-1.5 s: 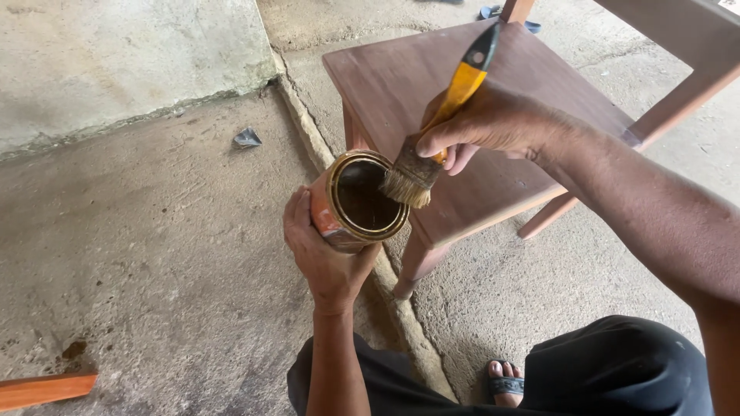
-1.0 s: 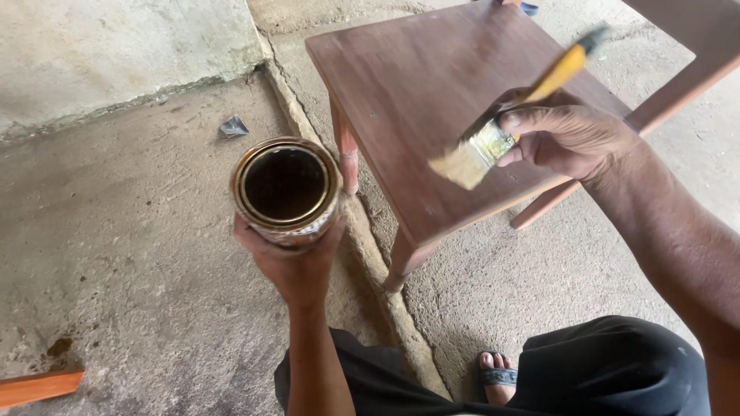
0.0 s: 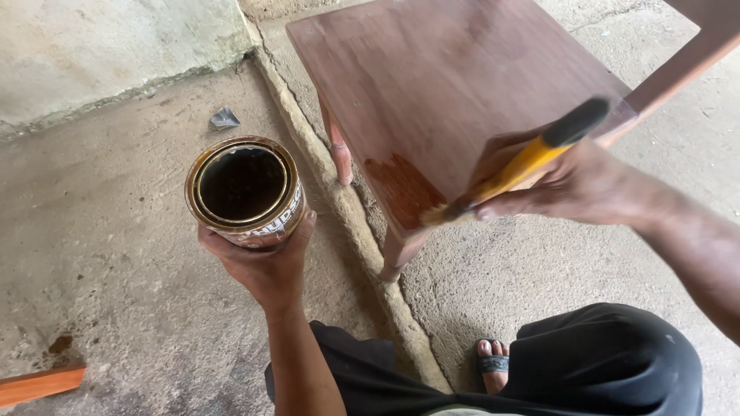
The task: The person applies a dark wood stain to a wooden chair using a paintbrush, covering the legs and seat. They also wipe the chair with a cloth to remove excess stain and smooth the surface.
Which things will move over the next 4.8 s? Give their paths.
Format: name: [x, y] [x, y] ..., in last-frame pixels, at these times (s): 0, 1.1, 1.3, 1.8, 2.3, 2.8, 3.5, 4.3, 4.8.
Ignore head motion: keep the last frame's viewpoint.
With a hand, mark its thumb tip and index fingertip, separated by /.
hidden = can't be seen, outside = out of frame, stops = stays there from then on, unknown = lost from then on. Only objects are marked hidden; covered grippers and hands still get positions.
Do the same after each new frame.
yellow-handled paintbrush: [509, 173] [437, 119] [377, 56] [438, 131] [353, 3] [413, 60] [366, 17] outside [397, 30]
left hand: [310, 215]/[218, 205] [298, 212]/[205, 207] [301, 210]/[204, 208] [295, 205]/[201, 207] [300, 202]/[209, 208] [295, 201]/[210, 206] [293, 200]/[211, 206] stops
right hand: [491, 210]/[479, 203] [431, 162]/[423, 156] [371, 95]/[366, 93] [421, 170]/[413, 162] [346, 41]/[343, 37] [407, 98]/[393, 91] [350, 50]/[347, 39] [314, 3]/outside [396, 68]/[383, 64]

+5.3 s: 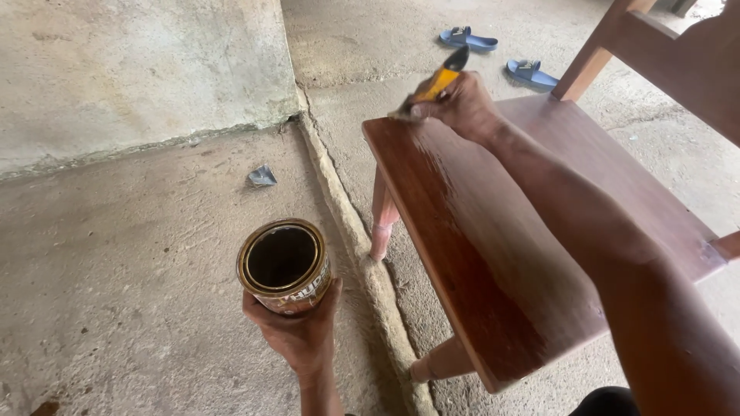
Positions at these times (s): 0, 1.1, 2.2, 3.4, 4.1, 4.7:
open can of wood stain: [284, 266] [284, 269] [302, 271] stops
yellow-handled paintbrush: [430, 89] [457, 102] [528, 218] [578, 238] [508, 151] [497, 85]
left hand: [337, 282]/[254, 276] [338, 283]/[256, 277] [355, 293]/[269, 272] [362, 297]/[273, 278] [356, 294]/[272, 275] [357, 292]/[275, 275]
right hand: [414, 105]/[413, 98] [440, 120]/[438, 110] [497, 231]/[495, 220] [570, 280]/[556, 270] [480, 175]/[476, 167] [481, 113]/[479, 108]

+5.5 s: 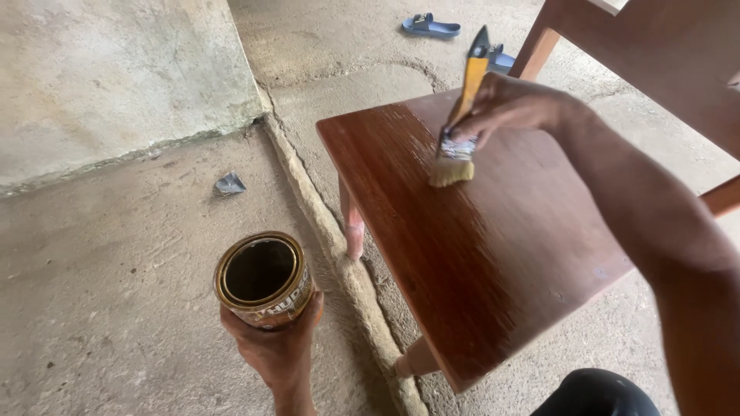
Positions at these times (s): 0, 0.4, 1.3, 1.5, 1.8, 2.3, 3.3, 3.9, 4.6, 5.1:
yellow-handled paintbrush: [465, 106] [435, 64] [556, 197] [578, 204] [500, 150] [481, 130] [464, 87] [469, 62] [518, 113] [481, 57]
right hand: [459, 141]/[450, 133] [421, 84]/[419, 75] [534, 227]/[522, 208] [557, 237]/[544, 221] [492, 180]/[484, 175] [466, 147]/[463, 136] [445, 108]/[441, 98] [455, 87]/[459, 83] [507, 141]/[508, 140] [462, 78]/[466, 73]

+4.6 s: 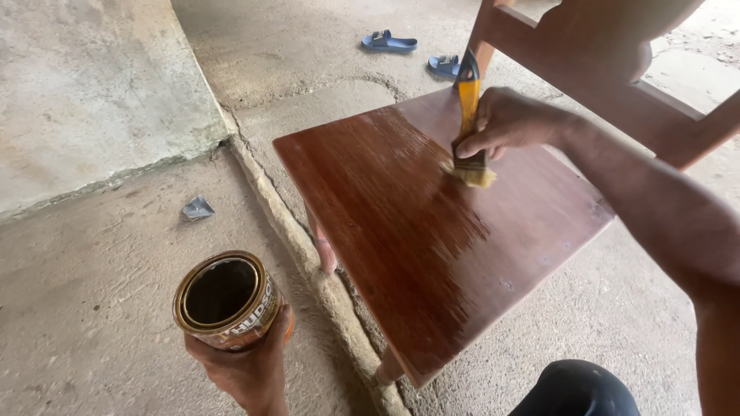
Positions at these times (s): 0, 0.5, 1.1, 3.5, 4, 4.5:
open can of wood stain: [228, 300] [226, 301] [219, 301] hidden hidden [208, 321]
yellow-handled paintbrush: [468, 120] [433, 69] [443, 82] [568, 153] [734, 246] [622, 273]
right hand: [461, 148]/[463, 146] [416, 89]/[420, 84] [435, 111]/[438, 103] [558, 174]/[579, 174] [678, 229]/[679, 226] [602, 279]/[604, 272]

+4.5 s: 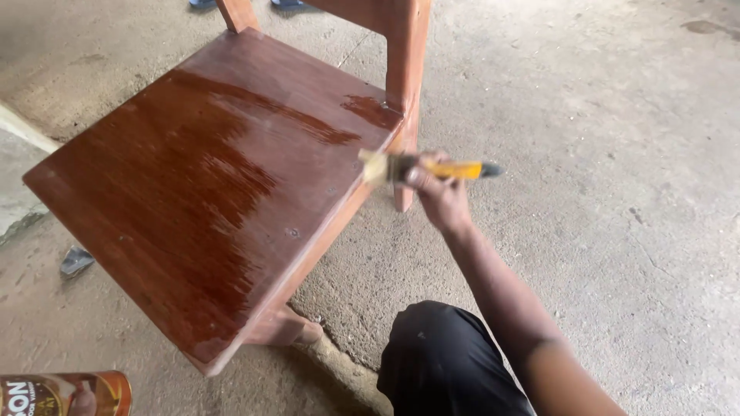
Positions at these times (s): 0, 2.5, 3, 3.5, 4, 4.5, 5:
open can of wood stain: [58, 395] hidden hidden hidden outside outside outside
yellow-handled paintbrush: [430, 169] [386, 232] [422, 148] [366, 114] [332, 52] [322, 10] [338, 29]
right hand: [413, 182]/[420, 174] [362, 213]/[380, 205] [402, 136]/[410, 138] [336, 141]/[336, 131] [339, 93]/[353, 90] [335, 56]/[346, 42] [355, 64]/[361, 46]

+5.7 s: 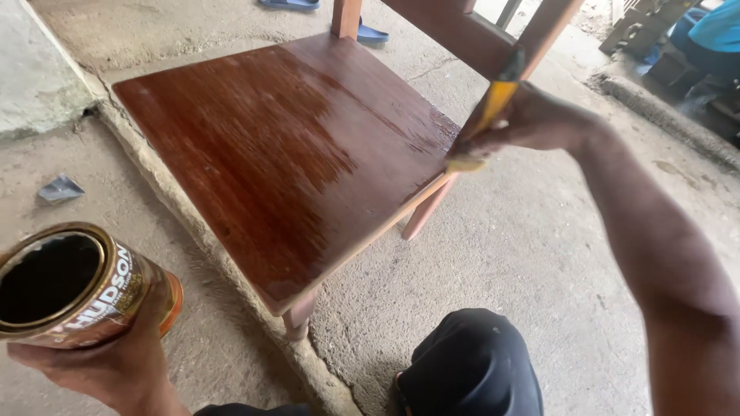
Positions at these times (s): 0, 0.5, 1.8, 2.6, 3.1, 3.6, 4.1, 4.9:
open can of wood stain: [79, 288] [124, 270] [157, 263] [155, 258] [160, 268] stops
yellow-handled paintbrush: [488, 113] [422, 124] [492, 146] [484, 154] [400, 124] [513, 143] [493, 172] [439, 229]
left hand: [164, 282]/[30, 301] [202, 277]/[91, 251] [223, 282]/[167, 249] [224, 282]/[162, 248] [227, 283]/[161, 250] [228, 286]/[163, 253] [228, 282]/[178, 245] [224, 285]/[142, 253]
right hand: [467, 153]/[460, 135] [413, 137]/[409, 129] [466, 182]/[455, 171] [452, 170]/[449, 169] [386, 129]/[385, 122] [471, 154]/[471, 154] [466, 174]/[463, 166] [416, 242]/[412, 227]

